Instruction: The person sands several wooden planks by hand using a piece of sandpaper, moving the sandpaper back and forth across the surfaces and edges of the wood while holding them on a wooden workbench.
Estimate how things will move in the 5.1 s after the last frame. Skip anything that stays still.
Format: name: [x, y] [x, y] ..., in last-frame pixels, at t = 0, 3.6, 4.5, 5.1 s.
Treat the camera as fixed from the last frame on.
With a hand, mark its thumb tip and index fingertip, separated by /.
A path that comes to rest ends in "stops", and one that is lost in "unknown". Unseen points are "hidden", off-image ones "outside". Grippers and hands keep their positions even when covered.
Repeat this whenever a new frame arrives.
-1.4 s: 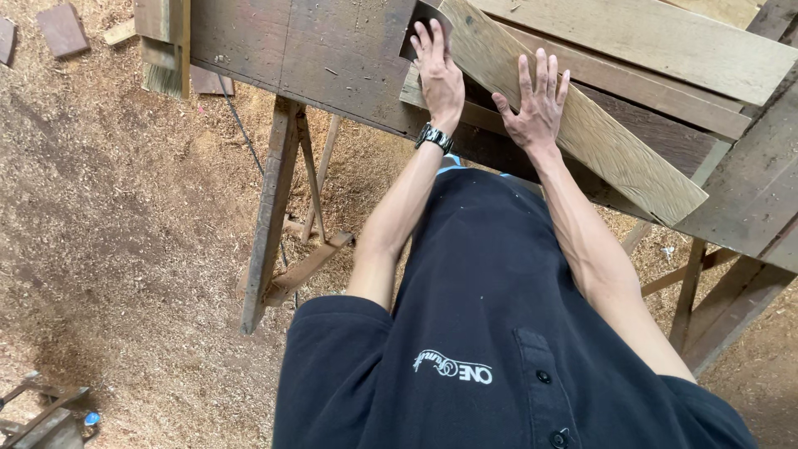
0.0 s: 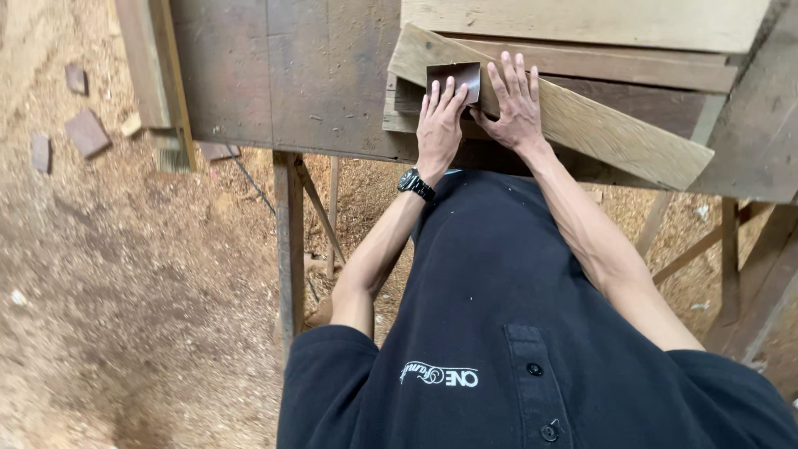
light wooden plank with coarse grain: [549, 107] [533, 69] [545, 67] [549, 53]
dark brown sandpaper piece: [454, 85] [535, 79] [549, 79] [557, 46]
left hand: [459, 105]/[464, 83] [524, 68]/[517, 87] [527, 115]/[532, 83] [520, 114]/[521, 68]

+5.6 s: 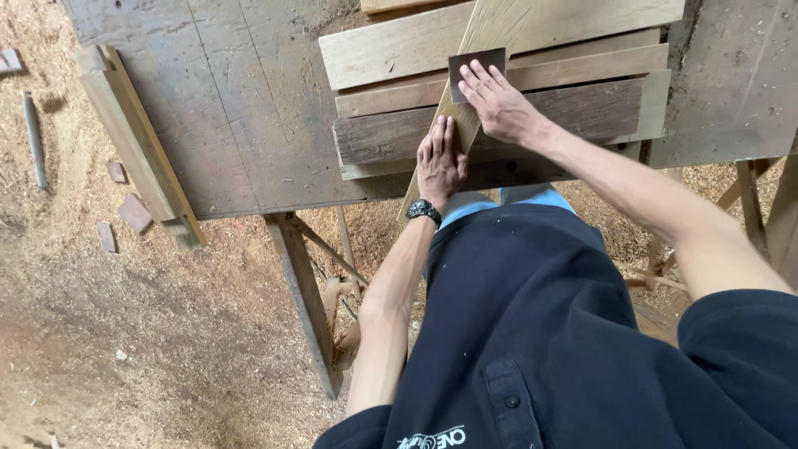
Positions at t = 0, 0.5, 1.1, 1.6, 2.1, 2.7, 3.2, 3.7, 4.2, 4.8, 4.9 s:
light wooden plank with coarse grain: [471, 87] [476, 80] [477, 70] [481, 65] [482, 65] [480, 67] [481, 68] [483, 62] [486, 55] stops
dark brown sandpaper piece: [476, 75] [482, 55] [490, 31] outside outside outside outside outside [527, 1] outside outside
right hand: [484, 90]/[466, 72] [487, 72]/[468, 51] [479, 61]/[470, 32] outside outside outside outside outside [505, 29]/outside outside [518, 10]/outside

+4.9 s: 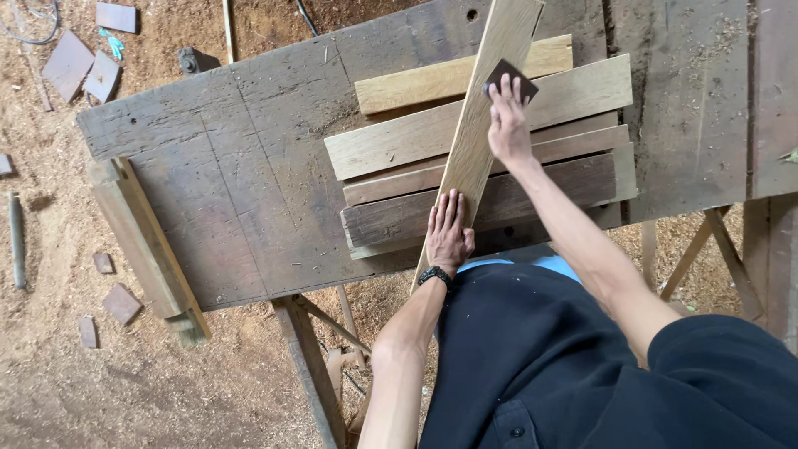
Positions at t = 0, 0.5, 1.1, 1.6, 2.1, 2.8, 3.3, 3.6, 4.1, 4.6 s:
light wooden plank with coarse grain: [475, 142] [475, 141] [473, 147] [475, 153] [472, 160] [469, 163] [468, 158] [464, 157] [466, 170] [459, 173]
dark brown sandpaper piece: [510, 85] [500, 102] [490, 111] [500, 68] [517, 61] [506, 85] [499, 86] [467, 146] [477, 144] [476, 136]
left hand: [465, 230]/[459, 194] [466, 228]/[460, 194] [468, 227]/[461, 193] [467, 228]/[462, 194] [467, 229]/[459, 196] [464, 228]/[457, 196] [466, 218]/[458, 188] [461, 205]/[451, 176] [470, 231]/[430, 205] [462, 254]/[413, 230]
right hand: [496, 107]/[489, 87] [488, 124]/[481, 103] [480, 132]/[471, 110] [488, 91]/[478, 73] [501, 81]/[494, 64] [490, 104]/[481, 89] [487, 108]/[474, 95] [470, 168]/[453, 153] [474, 164]/[463, 151] [468, 156]/[462, 138]

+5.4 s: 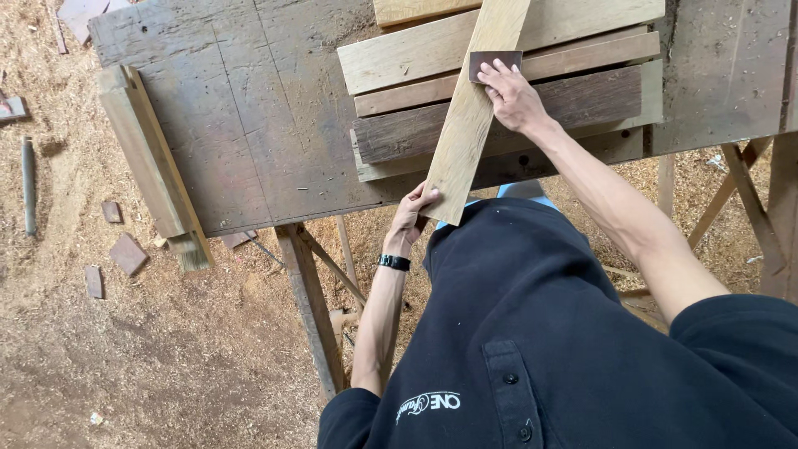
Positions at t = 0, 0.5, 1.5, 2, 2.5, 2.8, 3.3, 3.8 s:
light wooden plank with coarse grain: [480, 85] [458, 90] [491, 34] [509, 1] [465, 74] [480, 132] [478, 136] [473, 129]
dark brown sandpaper piece: [495, 67] outside hidden hidden hidden [529, 74] [502, 106] [493, 103]
left hand: [435, 192]/[437, 179] [401, 195]/[399, 169] [522, 91]/[515, 49] outside [452, 80]/[443, 90] [465, 149]/[457, 158] [464, 153]/[445, 150] [462, 155]/[459, 121]
right hand: [489, 89]/[478, 78] outside unknown

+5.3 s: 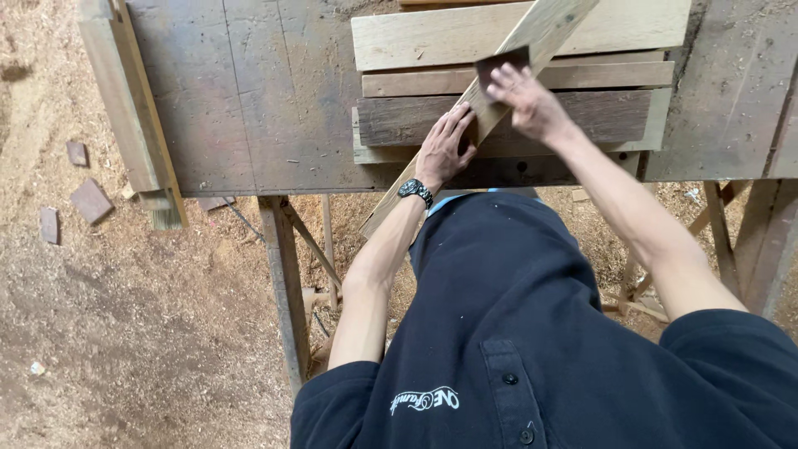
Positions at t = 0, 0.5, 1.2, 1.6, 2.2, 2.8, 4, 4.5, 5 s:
light wooden plank with coarse grain: [476, 115] [474, 115] [472, 102] stops
dark brown sandpaper piece: [504, 70] [497, 79] [509, 55] [497, 51] [509, 59] [500, 60] [556, 12] [533, 39] [505, 62]
left hand: [472, 146]/[470, 109] [471, 146]/[468, 109] [468, 140]/[466, 106] [468, 137]/[463, 103] [471, 135]/[466, 102] [470, 134]/[465, 103] [459, 129]/[464, 106] stops
right hand: [512, 91]/[495, 82] [508, 102]/[483, 90] [520, 75]/[500, 73] [504, 75]/[486, 61] [521, 86]/[500, 70] [517, 86]/[493, 74] [540, 47]/[524, 36] [543, 72]/[520, 58] [524, 85]/[500, 73]

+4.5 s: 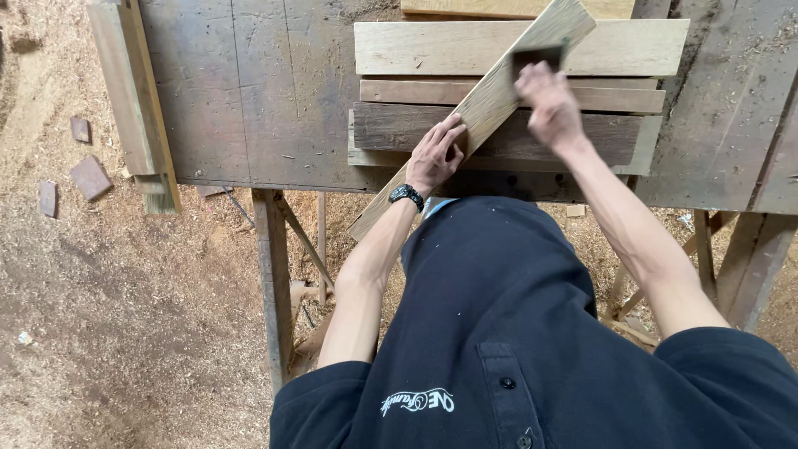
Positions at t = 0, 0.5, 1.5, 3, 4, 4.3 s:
dark brown sandpaper piece: [536, 65] [507, 85] [488, 86] [527, 28] [569, 18] [485, 100]
right hand: [543, 99]/[522, 82] [523, 109]/[501, 95] [494, 108]/[476, 97] [529, 53]/[509, 48] [549, 45]/[536, 33] [496, 124]/[478, 110]

